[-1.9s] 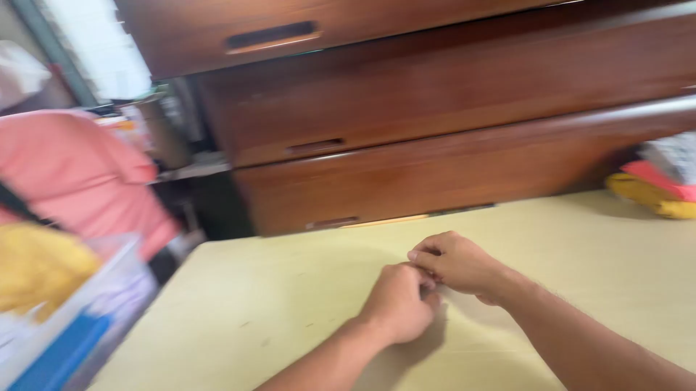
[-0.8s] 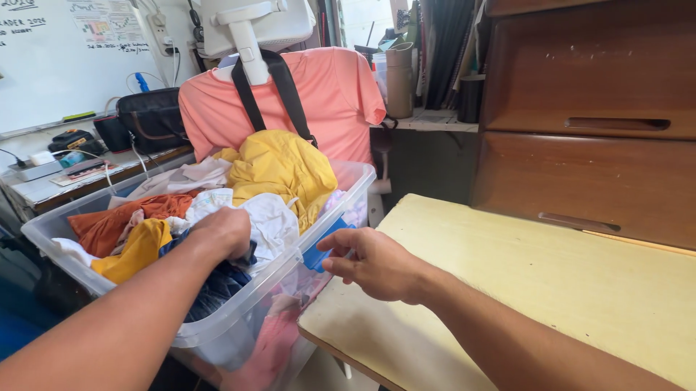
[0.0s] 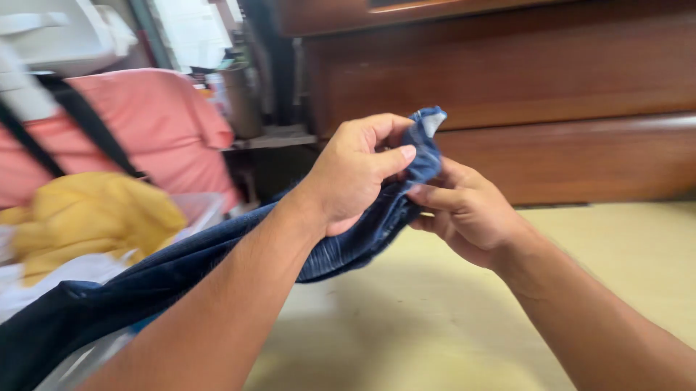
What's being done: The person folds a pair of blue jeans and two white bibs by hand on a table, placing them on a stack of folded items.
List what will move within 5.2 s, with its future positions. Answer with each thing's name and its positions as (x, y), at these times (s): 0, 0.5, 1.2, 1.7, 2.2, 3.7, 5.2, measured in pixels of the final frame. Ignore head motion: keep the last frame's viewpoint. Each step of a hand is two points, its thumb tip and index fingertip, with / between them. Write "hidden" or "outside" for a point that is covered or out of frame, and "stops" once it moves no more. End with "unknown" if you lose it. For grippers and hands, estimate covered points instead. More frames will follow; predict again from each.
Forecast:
blue jeans: (223, 252) (355, 290) (495, 292) (463, 290) (464, 307) (453, 272) (506, 329)
left hand: (412, 150)/(426, 139) (510, 305)/(493, 268) (439, 319)/(409, 298) (416, 253)/(407, 226) (439, 294)/(432, 276) (395, 308)/(398, 284) (363, 314)/(372, 302)
right hand: (412, 188)/(398, 162) (639, 218)/(629, 214) outside (670, 232)/(657, 214) (604, 271)/(600, 250) (518, 281)/(518, 259) (533, 265)/(528, 239)

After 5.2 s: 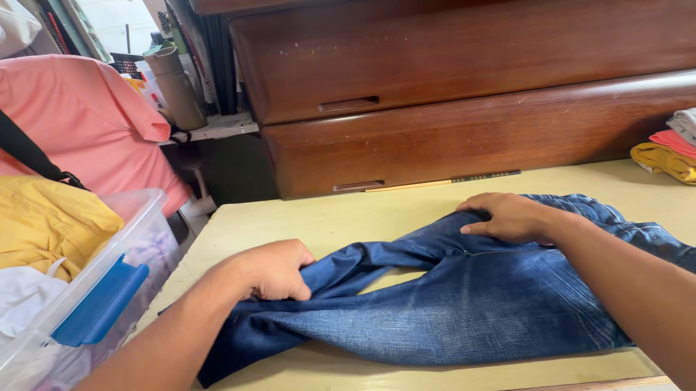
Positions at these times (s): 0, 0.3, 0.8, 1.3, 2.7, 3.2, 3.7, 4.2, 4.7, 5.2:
blue jeans: (440, 293) (442, 278) (447, 279) (446, 280) (446, 280) (446, 280) (440, 276) (437, 270) (416, 252) (439, 237)
left hand: (302, 299)/(313, 285) (241, 182)/(248, 182) (272, 230)/(283, 228) (320, 270)/(287, 226) (359, 235)/(344, 215) (335, 227)/(321, 206) (428, 243)/(427, 226) (425, 233)/(411, 217) (378, 225)/(363, 215) (247, 324)/(242, 291)
right hand: (462, 232)/(459, 208) (464, 232)/(464, 201) (446, 216)/(442, 199) (441, 250)/(431, 208) (432, 257)/(428, 220) (554, 184)/(574, 183) (568, 184)/(558, 184) (577, 179)/(575, 176) (504, 255)/(498, 217) (411, 297)/(394, 269)

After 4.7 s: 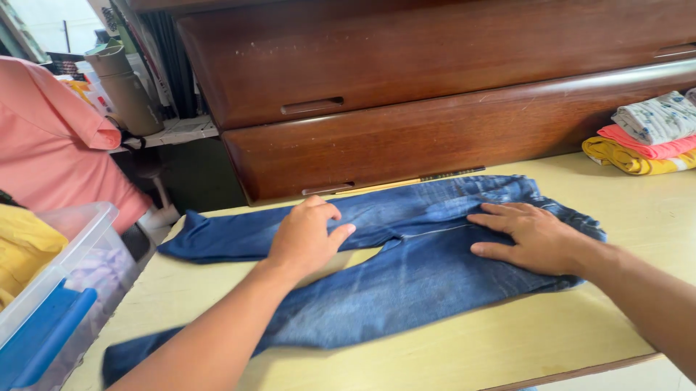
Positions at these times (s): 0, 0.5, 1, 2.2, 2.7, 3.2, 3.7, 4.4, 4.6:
blue jeans: (391, 255) (414, 239) (405, 244) (411, 244) (399, 250) (404, 248) (404, 248) (391, 241) (386, 216)
left hand: (352, 230)/(338, 220) (218, 341)/(213, 306) (188, 264)/(182, 266) (207, 253)/(218, 250) (173, 311)/(158, 271) (332, 305)/(327, 265) (253, 367)/(266, 327) (195, 234)/(205, 219) (218, 182)/(220, 180)
right hand: (478, 253)/(471, 216) (387, 303)/(370, 274) (411, 301)/(385, 251) (439, 277)/(449, 268) (443, 256)/(454, 250) (401, 294)/(388, 250) (569, 292)/(523, 262) (586, 208)/(568, 204) (557, 148)/(559, 141)

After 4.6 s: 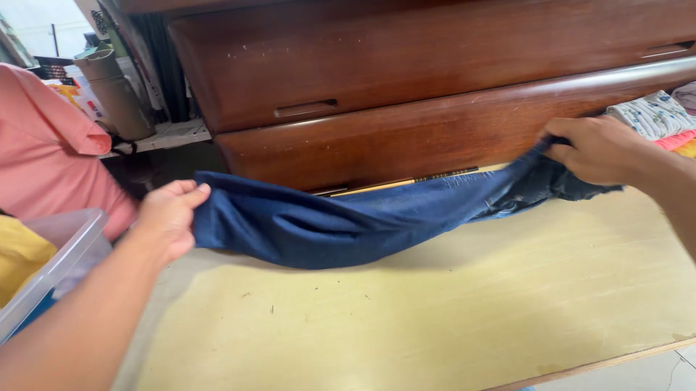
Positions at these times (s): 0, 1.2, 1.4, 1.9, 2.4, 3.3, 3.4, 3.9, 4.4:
blue jeans: (381, 219) (368, 220) (367, 227) (366, 231) (339, 231) (345, 232) (345, 232) (341, 240) (368, 246)
left hand: (208, 188)/(211, 186) (161, 230)/(149, 226) (171, 234)/(158, 227) (180, 239)/(164, 212) (387, 251)/(390, 230) (379, 279)/(383, 256) (373, 281)/(378, 260) (445, 232)/(431, 226) (524, 265)/(489, 250)
right hand: (547, 150)/(548, 143) (549, 160)/(536, 163) (521, 175)/(535, 173) (516, 184)/(551, 162) (521, 202)/(557, 202) (488, 211)/(486, 201) (494, 208)/(492, 192) (510, 214)/(551, 208) (549, 193)/(583, 185)

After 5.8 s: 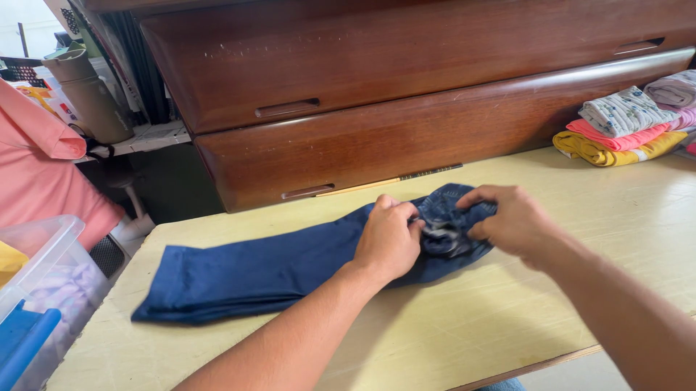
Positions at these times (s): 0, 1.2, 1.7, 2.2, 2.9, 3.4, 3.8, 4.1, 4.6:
blue jeans: (321, 261) (320, 279) (338, 283) (352, 275) (332, 288) (341, 298) (343, 294) (361, 285) (400, 243)
left hand: (421, 223)/(418, 220) (395, 238)/(389, 191) (407, 271)/(379, 222) (422, 266)/(389, 226) (334, 222)/(320, 214) (358, 252)/(334, 234) (372, 268)/(313, 241) (383, 258)/(325, 242) (391, 267)/(380, 254)
right hand: (469, 237)/(459, 209) (413, 226)/(410, 216) (413, 263)/(447, 211) (441, 233)/(464, 205) (412, 284)/(390, 255) (390, 248)/(399, 258) (391, 266)/(424, 241) (387, 251)/(418, 234) (425, 239)/(452, 195)

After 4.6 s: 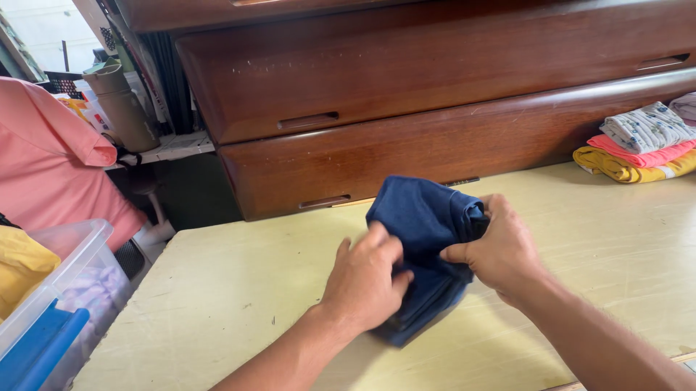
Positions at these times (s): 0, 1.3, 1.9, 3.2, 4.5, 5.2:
blue jeans: (419, 255) (400, 285) (400, 285) (357, 251) (406, 234) outside
left hand: (409, 280)/(398, 266) (414, 301)/(391, 254) (416, 298)/(355, 256) (340, 243)/(349, 232) (395, 236)/(389, 221) (562, 285)/(525, 254)
right hand: (444, 252)/(472, 209) (402, 235)/(408, 236) (392, 261)/(437, 245) (380, 209)/(367, 203) (445, 212)/(431, 212) outside

